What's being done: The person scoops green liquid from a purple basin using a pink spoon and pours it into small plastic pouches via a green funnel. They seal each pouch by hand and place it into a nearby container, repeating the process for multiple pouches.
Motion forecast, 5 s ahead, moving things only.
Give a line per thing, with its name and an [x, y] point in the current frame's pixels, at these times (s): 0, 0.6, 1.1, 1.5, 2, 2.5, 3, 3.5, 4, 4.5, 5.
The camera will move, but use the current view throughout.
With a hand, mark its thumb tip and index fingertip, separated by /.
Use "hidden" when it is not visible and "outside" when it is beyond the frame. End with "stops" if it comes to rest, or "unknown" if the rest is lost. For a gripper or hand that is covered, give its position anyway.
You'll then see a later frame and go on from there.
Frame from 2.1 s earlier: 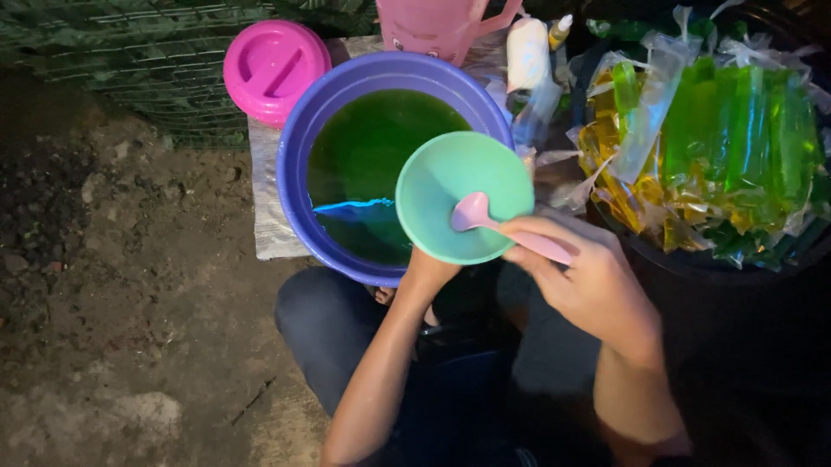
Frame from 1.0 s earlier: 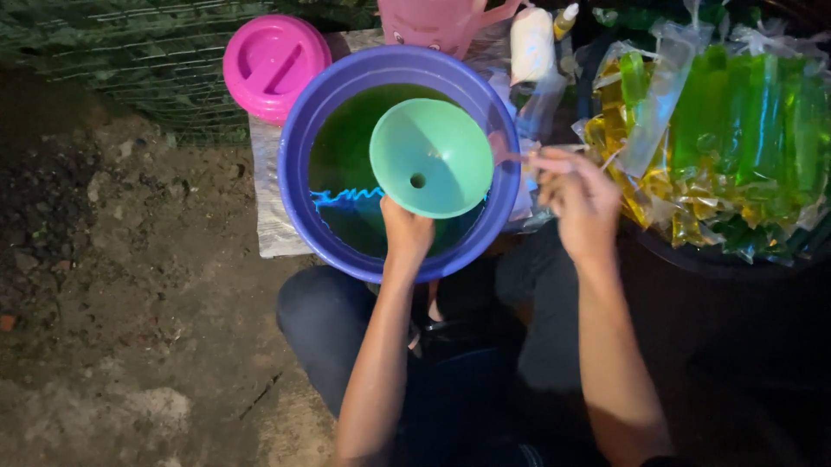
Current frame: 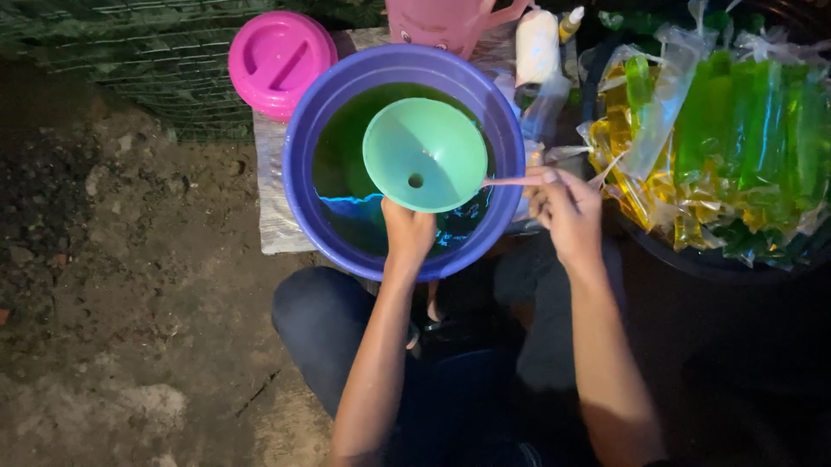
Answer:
green plastic funnel: [425, 154] [449, 163] [454, 170] [451, 171] [429, 161] [427, 161] [430, 158] [433, 156] [443, 157] [450, 159] [453, 159]
pink plastic spoon: [506, 182] [587, 170] [559, 183] [523, 188] [524, 155] [505, 175] [510, 179] [564, 161] [580, 164] [564, 162] [577, 156]
left hand: [423, 192]/[431, 184] [439, 193]/[439, 198] [446, 199]/[448, 198] [445, 198]/[449, 191] [435, 194]/[439, 188] [429, 193]/[432, 187] [426, 192]/[431, 187] [428, 189]/[429, 189] [435, 191]/[435, 180] [440, 194]/[437, 197] [440, 193]/[441, 187]
right hand: [547, 175]/[530, 173] [655, 180]/[626, 166] [618, 228]/[598, 189] [586, 239]/[564, 200] [561, 169]/[548, 154] [541, 178]/[523, 173] [553, 178]/[534, 173] [622, 171]/[597, 158] [648, 179]/[616, 163] [623, 195]/[602, 163] [645, 212]/[625, 169]

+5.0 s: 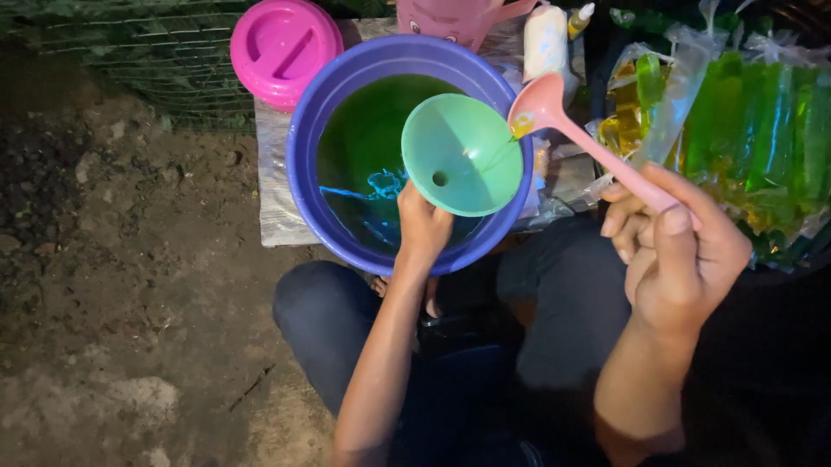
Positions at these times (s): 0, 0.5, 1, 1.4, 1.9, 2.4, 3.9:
pink plastic spoon: [597, 153] [534, 168] [530, 168] [521, 181] [516, 187] [517, 188] [542, 176]
left hand: [448, 189]/[449, 182] [442, 184]/[448, 178] [435, 184]/[440, 179] stops
right hand: [667, 211]/[646, 168] [591, 218]/[568, 191] [561, 185]/[550, 168] [539, 188]/[527, 177] [535, 191]/[521, 179] [540, 188]/[524, 179] [579, 222]/[574, 190]

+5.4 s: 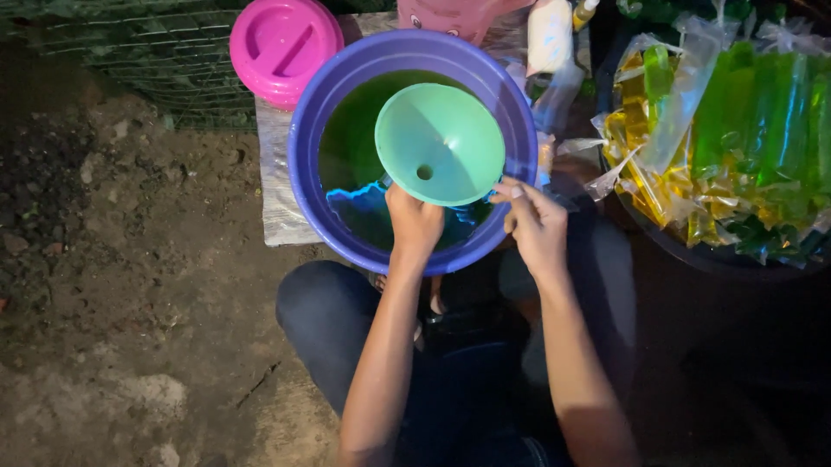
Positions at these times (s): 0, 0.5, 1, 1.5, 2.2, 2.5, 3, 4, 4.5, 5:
pink plastic spoon: [499, 188] [503, 186] [549, 164] [586, 157] [567, 162] [552, 157] [572, 130] [513, 177] [532, 170] [581, 155]
left hand: [431, 180]/[436, 174] [430, 179]/[435, 172] [429, 175]/[434, 169] [436, 182]/[430, 193] [441, 182]/[437, 189] [441, 183]/[438, 187] [439, 184]/[438, 189] [431, 180]/[438, 173] [431, 178]/[436, 168] [436, 184]/[433, 193]
right hand: [515, 189]/[501, 181] [525, 188]/[512, 176] [594, 182]/[579, 164] [652, 189]/[627, 169] [623, 212]/[613, 174] [605, 217]/[597, 178] [620, 185]/[611, 152] [526, 181]/[513, 173] [576, 176]/[558, 163] [647, 173]/[623, 159]

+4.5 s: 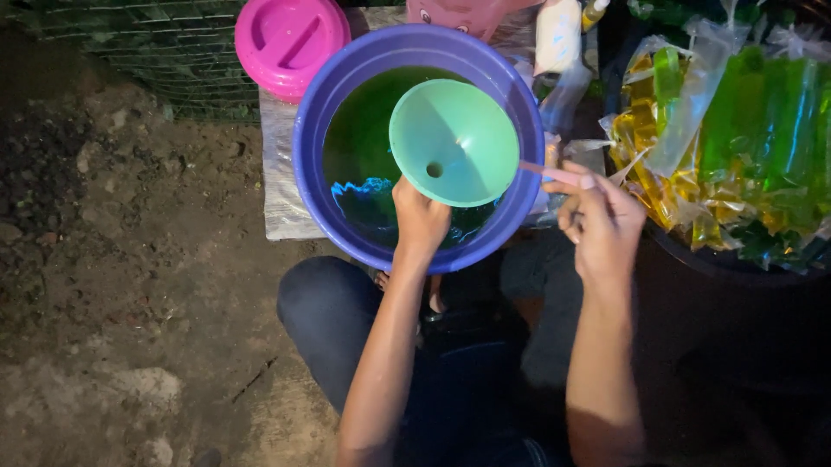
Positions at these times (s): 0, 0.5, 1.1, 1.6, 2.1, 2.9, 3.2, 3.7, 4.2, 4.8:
pink plastic spoon: [540, 170] [593, 156] [592, 153] [579, 154] [585, 125] [522, 183] [537, 170] [578, 162] [609, 172] [604, 174]
left hand: [437, 176]/[442, 165] [442, 182]/[439, 191] [448, 179]/[437, 193] [452, 179]/[446, 189] [451, 179]/[442, 191] [442, 176]/[447, 172] [440, 176]/[447, 170] [446, 179]/[442, 188] [450, 178]/[449, 177] [450, 179]/[451, 181]
right hand: [585, 177]/[567, 164] [660, 176]/[635, 161] [649, 179]/[632, 154] [630, 186]/[619, 154] [638, 188]/[628, 149] [534, 180]/[517, 176] [568, 172]/[549, 162] [636, 176]/[610, 166] [696, 207]/[657, 186] [677, 232]/[655, 192]

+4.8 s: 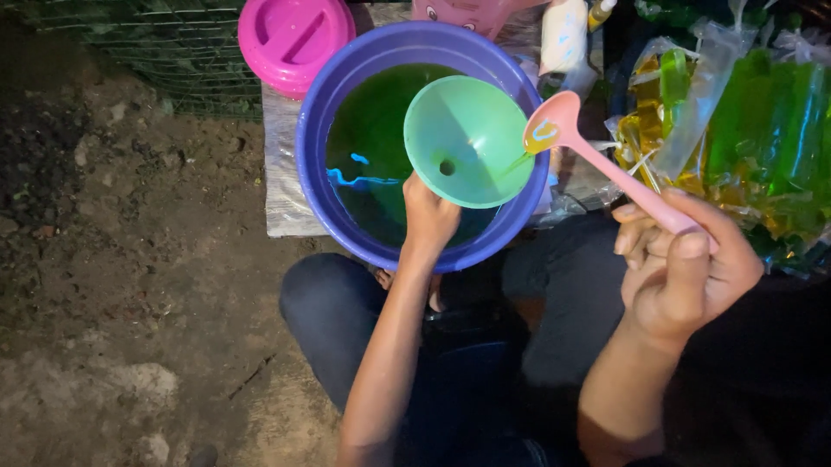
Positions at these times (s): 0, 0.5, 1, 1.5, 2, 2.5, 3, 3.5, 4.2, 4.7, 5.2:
pink plastic spoon: [614, 174] [621, 159] [651, 115] [531, 179] [529, 172] [541, 167] [606, 154] [612, 158] [611, 149] [601, 134] [568, 116]
right hand: [688, 234]/[665, 193] [686, 248]/[673, 197] [697, 182]/[678, 154] [534, 175]/[519, 182] [534, 172]/[519, 175] [584, 168]/[561, 160] [686, 177]/[649, 162] [705, 207]/[671, 175] [691, 217]/[669, 172] [664, 219]/[656, 179] [615, 147]/[601, 126]

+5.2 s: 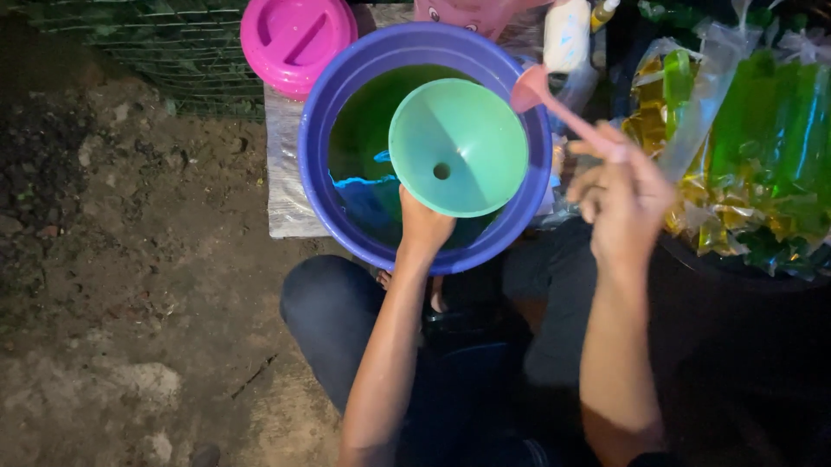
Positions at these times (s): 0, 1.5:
pink plastic spoon: [569, 119] [569, 157]
right hand: [616, 150]/[602, 129] [628, 162]/[600, 155]

